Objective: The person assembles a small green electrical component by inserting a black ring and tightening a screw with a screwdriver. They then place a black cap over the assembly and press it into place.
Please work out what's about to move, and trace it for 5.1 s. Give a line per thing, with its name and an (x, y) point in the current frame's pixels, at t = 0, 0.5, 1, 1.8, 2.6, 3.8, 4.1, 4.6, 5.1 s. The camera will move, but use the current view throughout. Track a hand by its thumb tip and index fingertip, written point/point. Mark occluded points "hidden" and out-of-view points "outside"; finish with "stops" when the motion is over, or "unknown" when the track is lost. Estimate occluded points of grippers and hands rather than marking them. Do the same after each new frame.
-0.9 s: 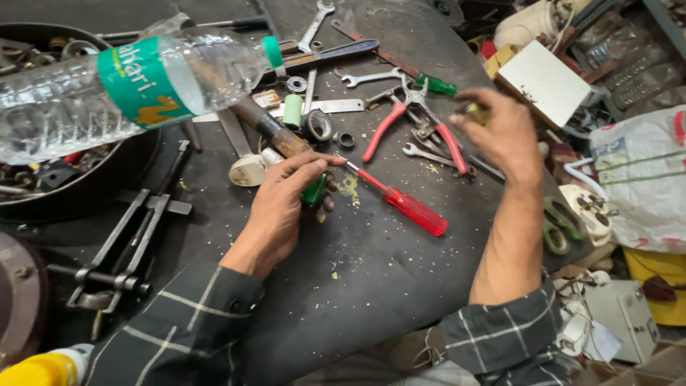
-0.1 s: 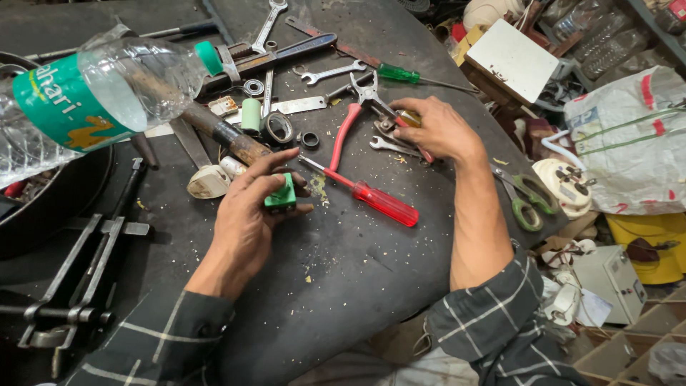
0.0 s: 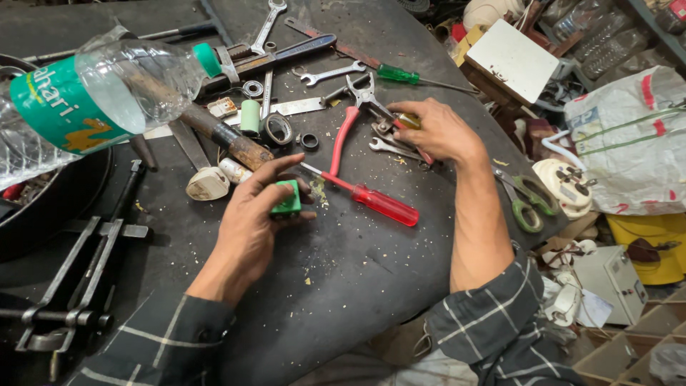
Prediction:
green push-button switch: (285, 198) (269, 191) (272, 191) (273, 191) (303, 185) (303, 186) (305, 187) (302, 182) (306, 179)
small black ring: (309, 142) (309, 142) (309, 142) (326, 121) (312, 176) (313, 176) (313, 179) (306, 173) (310, 169)
small yellow screwdriver: (408, 121) (409, 124) (334, 144) (355, 129) (354, 164) (361, 163) (347, 166) (351, 169) (350, 156)
left hand: (288, 187)/(301, 157) (261, 183)/(271, 138) (266, 181)/(264, 134) (254, 175)/(268, 136) (318, 200)/(286, 129) (321, 202)/(283, 121) (324, 203)/(286, 122) (323, 197)/(272, 113) (327, 199)/(273, 114)
right hand: (396, 136)/(392, 108) (395, 137)/(395, 111) (321, 154)/(311, 127) (325, 136)/(324, 107) (329, 186)/(303, 160) (332, 195)/(315, 156) (320, 199)/(311, 159) (317, 193)/(297, 139) (319, 187)/(298, 131)

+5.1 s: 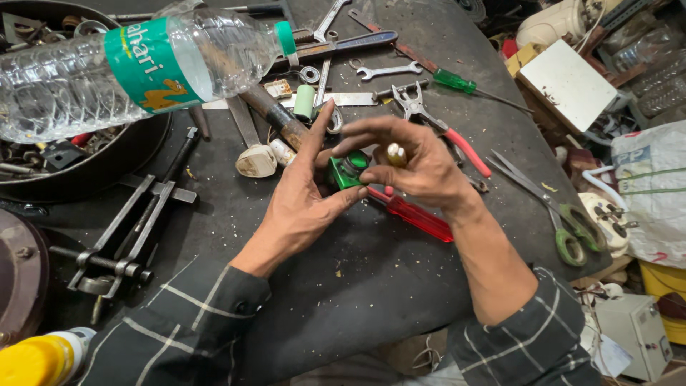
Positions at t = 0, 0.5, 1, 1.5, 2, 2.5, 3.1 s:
green push-button switch: (348, 172) (354, 177) (354, 174) (355, 173) (357, 175) (356, 175) (352, 154)
small black ring: (357, 162) (361, 170) (361, 166) (361, 167) (361, 168) (361, 167) (352, 133)
small yellow screwdriver: (397, 155) (404, 147) (396, 155) (402, 161) (410, 154) (407, 145) (397, 141)
left hand: (366, 196)/(326, 102) (369, 201)/(332, 99) (365, 200)/(330, 98) (366, 199)/(327, 93) (367, 199)/(330, 96) (369, 200)/(333, 99) (336, 158)/(336, 112)
right hand: (360, 182)/(348, 123) (365, 187)/(352, 119) (368, 189)/(354, 115) (369, 189)/(352, 124) (375, 178)/(361, 121) (372, 180)/(360, 137) (368, 168)/(362, 131)

